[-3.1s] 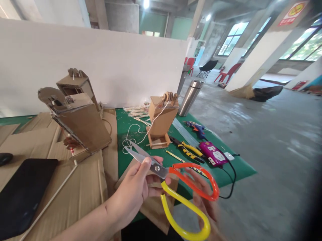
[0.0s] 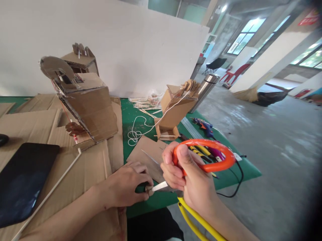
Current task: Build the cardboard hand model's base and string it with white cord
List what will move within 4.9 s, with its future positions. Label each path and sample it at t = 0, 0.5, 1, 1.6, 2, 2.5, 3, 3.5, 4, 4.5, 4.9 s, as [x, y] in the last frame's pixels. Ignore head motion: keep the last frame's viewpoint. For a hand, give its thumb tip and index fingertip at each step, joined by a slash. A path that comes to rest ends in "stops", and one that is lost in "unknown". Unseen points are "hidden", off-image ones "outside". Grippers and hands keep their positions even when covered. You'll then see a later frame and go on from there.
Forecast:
red and yellow scissors: [179, 184] [178, 184] [176, 182] [169, 183] [170, 182] [177, 186] [176, 185] [174, 184] [172, 184] [169, 181] [168, 184]
right hand: [181, 145]/[170, 165] [176, 147]/[167, 168] [162, 145]/[160, 168] [156, 148]/[156, 170] [158, 145]/[156, 168] [167, 146]/[163, 170] [164, 145]/[161, 167] [161, 145]/[159, 167] [159, 148]/[156, 169] [153, 148]/[152, 168] [152, 152]/[151, 170]

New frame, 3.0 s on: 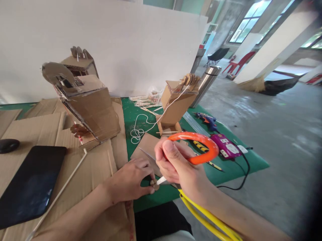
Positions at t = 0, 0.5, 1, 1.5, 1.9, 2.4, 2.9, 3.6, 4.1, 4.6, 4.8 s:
red and yellow scissors: [177, 177] [176, 177] [174, 177] [170, 174] [170, 177] [171, 178] [171, 177] stops
left hand: [153, 190]/[154, 184] [153, 190]/[153, 185] [155, 190]/[155, 184] [154, 189]/[155, 181] [153, 188]/[161, 181] [154, 187]/[159, 180] [154, 186]/[160, 176] [155, 187]/[160, 181] [154, 187]/[158, 177] [154, 189]/[156, 178] [152, 187]/[156, 181]
right hand: [164, 140]/[163, 162] [162, 140]/[161, 162] [159, 144]/[158, 164] [154, 143]/[154, 163] [153, 147]/[153, 165] [154, 147]/[155, 165] [154, 145]/[157, 165] [154, 145]/[156, 165] [154, 146]/[155, 165] stops

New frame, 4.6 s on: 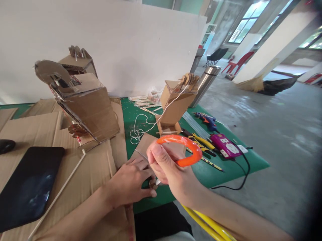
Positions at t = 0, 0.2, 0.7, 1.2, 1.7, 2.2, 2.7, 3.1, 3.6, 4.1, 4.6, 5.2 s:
left hand: [154, 191]/[155, 179] [151, 188]/[156, 182] [153, 189]/[157, 177] [154, 190]/[160, 176] [153, 191]/[157, 180] [156, 191]/[152, 184] [155, 192]/[156, 179] [154, 193]/[152, 186] [155, 193]/[154, 183] [155, 194]/[157, 181] [155, 193]/[156, 181] [156, 193]/[152, 183]

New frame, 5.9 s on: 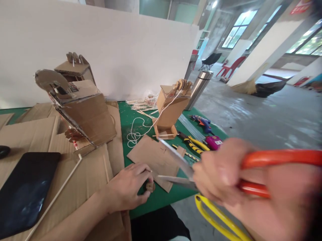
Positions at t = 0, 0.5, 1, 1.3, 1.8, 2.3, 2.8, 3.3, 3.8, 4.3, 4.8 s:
red and yellow scissors: [199, 182] [182, 148] [162, 154] [161, 154] [155, 153] [154, 157] [156, 160] [154, 163] stops
small cardboard disc: [150, 187] [146, 178] [146, 177] [146, 179] [145, 179] [144, 177] [144, 175] [139, 156] [149, 134] [150, 135] [152, 136]
thin wooden stick: [165, 135] [165, 135] [165, 135] [165, 135] [165, 135] [165, 135] [165, 135] [165, 135] [172, 128] [171, 129] [173, 127]
left hand: [146, 191]/[151, 187] [142, 181]/[149, 181] [147, 179]/[150, 179] [145, 182]/[151, 182] [144, 184]/[151, 186] [145, 179]/[151, 181] [145, 178]/[149, 180] [144, 159]/[147, 157] [148, 136]/[150, 131] [149, 136]/[153, 132] [151, 138]/[155, 133]
right hand: [275, 167]/[223, 190] [219, 136]/[200, 143] [179, 164]/[159, 149] [169, 162]/[160, 147] [161, 168]/[149, 151] [162, 157]/[151, 151] [168, 178]/[162, 152] [169, 169]/[159, 155] [179, 134]/[176, 134] [178, 134]/[177, 136] [177, 134]/[176, 138]

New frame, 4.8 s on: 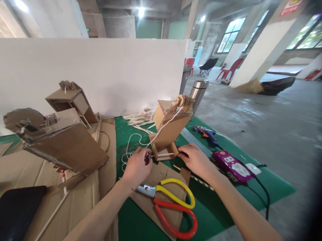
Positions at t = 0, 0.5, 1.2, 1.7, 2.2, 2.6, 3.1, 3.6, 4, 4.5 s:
cardboard hand model with white cord: [170, 127] [170, 127] [170, 127] [171, 126] [171, 126] [166, 126] [158, 126] [161, 128] stops
thin wooden stick: [166, 155] [165, 155] [166, 155] [166, 155] [163, 153] [163, 155] [177, 151] [175, 153] [173, 154] [171, 154]
left hand: [149, 159]/[152, 153] [150, 159]/[152, 153] [150, 161]/[153, 154] [148, 158]/[153, 155] [147, 157]/[149, 150] [151, 157]/[153, 147] [150, 158]/[152, 150] [143, 155]/[145, 150] [143, 149]/[145, 150] [151, 159]/[154, 153]
right hand: [178, 153]/[177, 157] [179, 153]/[178, 156] [179, 154]/[178, 157] [178, 154]/[178, 158] [175, 154]/[175, 159] [173, 155]/[173, 158] [192, 150]/[192, 152] [190, 151]/[188, 153] [182, 154]/[178, 155] [180, 154]/[177, 156]

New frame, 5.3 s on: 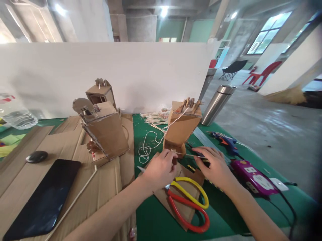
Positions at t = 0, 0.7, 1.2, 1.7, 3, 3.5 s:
thin wooden stick: [190, 155] [191, 157] hidden hidden [180, 152] [181, 153]
black smartphone: [47, 196] [62, 171] [69, 160] stops
small cardboard strip: [174, 157] [180, 166] [182, 158] hidden hidden hidden
right hand: [195, 158]/[191, 153] [179, 169]/[175, 162] [180, 161]/[177, 155] [176, 162]/[175, 153] [190, 154]/[187, 157] [189, 155]/[187, 158]

